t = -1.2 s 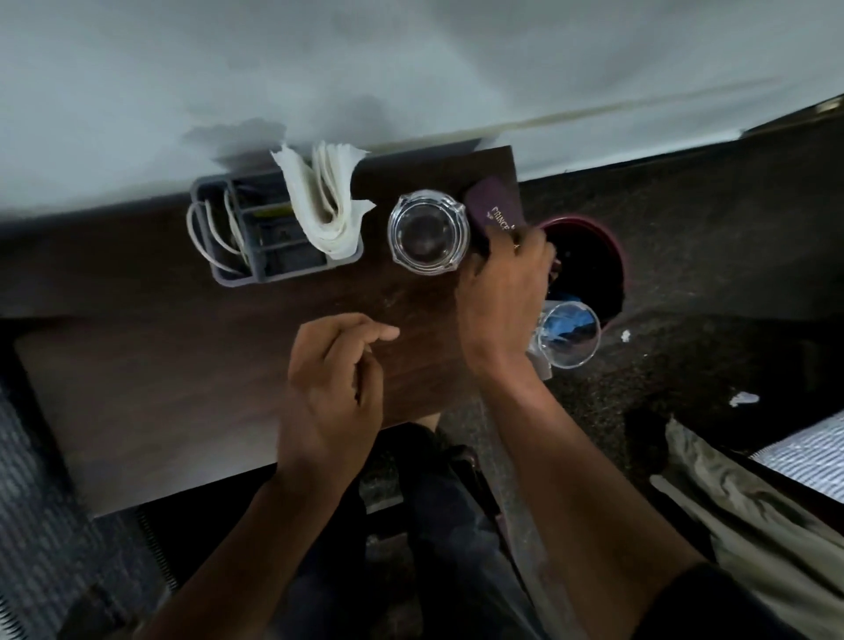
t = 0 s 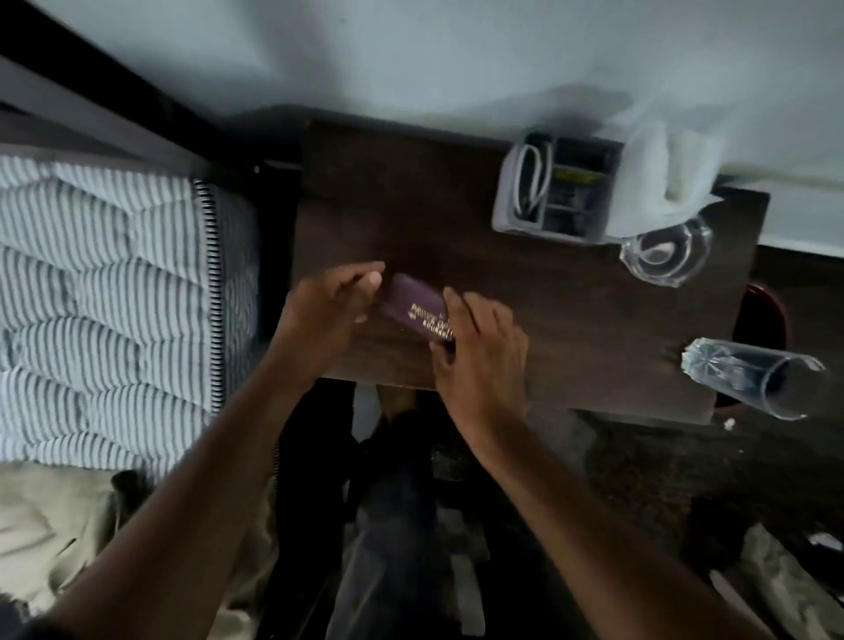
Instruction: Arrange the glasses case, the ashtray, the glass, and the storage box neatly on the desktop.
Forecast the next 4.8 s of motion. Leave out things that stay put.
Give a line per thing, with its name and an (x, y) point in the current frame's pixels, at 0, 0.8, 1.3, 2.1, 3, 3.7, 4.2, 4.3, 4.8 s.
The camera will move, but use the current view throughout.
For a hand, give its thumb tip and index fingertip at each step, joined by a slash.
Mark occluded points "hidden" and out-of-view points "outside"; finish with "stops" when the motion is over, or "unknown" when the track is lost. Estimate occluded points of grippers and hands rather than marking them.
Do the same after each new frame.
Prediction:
purple glasses case: (430, 317) (384, 170) (394, 175) stops
round glass ashtray: (666, 249) (666, 249) (666, 249) (666, 249) (709, 227) (704, 236) stops
tall clear drinking glass: (752, 376) (752, 376) (752, 376) (752, 376) (752, 376) (752, 376) (752, 376) (752, 376) (738, 363)
left hand: (373, 275)/(382, 261) (360, 188)/(350, 160) (352, 194)/(335, 163) (506, 280)/(544, 261) (547, 278)/(567, 240) (547, 218)/(542, 194) (549, 334)/(582, 312) (594, 349)/(630, 334) (744, 406)/(783, 355)
right hand: (432, 350)/(449, 293) (397, 202)/(402, 133) (432, 188)/(461, 157) (664, 334)/(705, 293) (654, 237)/(771, 221) (603, 278)/(616, 224) (783, 393)/outside (754, 400)/outside (759, 381)/(823, 350)

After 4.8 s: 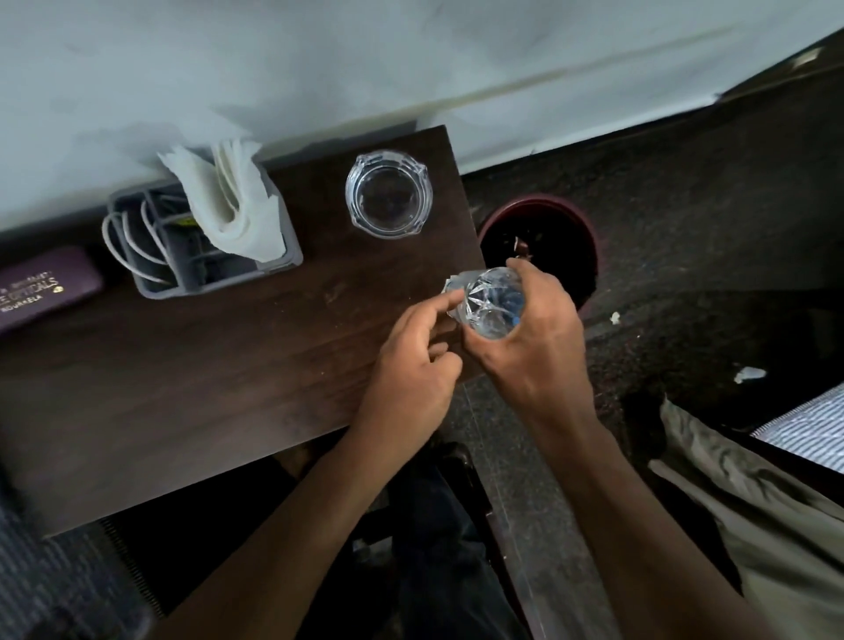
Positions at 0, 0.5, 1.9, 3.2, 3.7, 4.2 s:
purple glasses case: (24, 293) (24, 293) (24, 293) (9, 299) stops
tall clear drinking glass: (487, 301) (408, 174) (406, 181) stops
left hand: (447, 364)/(469, 293) (379, 263)/(371, 165) (127, 347)/(85, 298) outside (2, 382)/outside (164, 359)/(138, 280)
right hand: (469, 325)/(513, 267) (377, 194)/(425, 112) (286, 315)/(305, 244) (80, 352)/(107, 262) (200, 359)/(180, 339) (252, 319)/(263, 235)

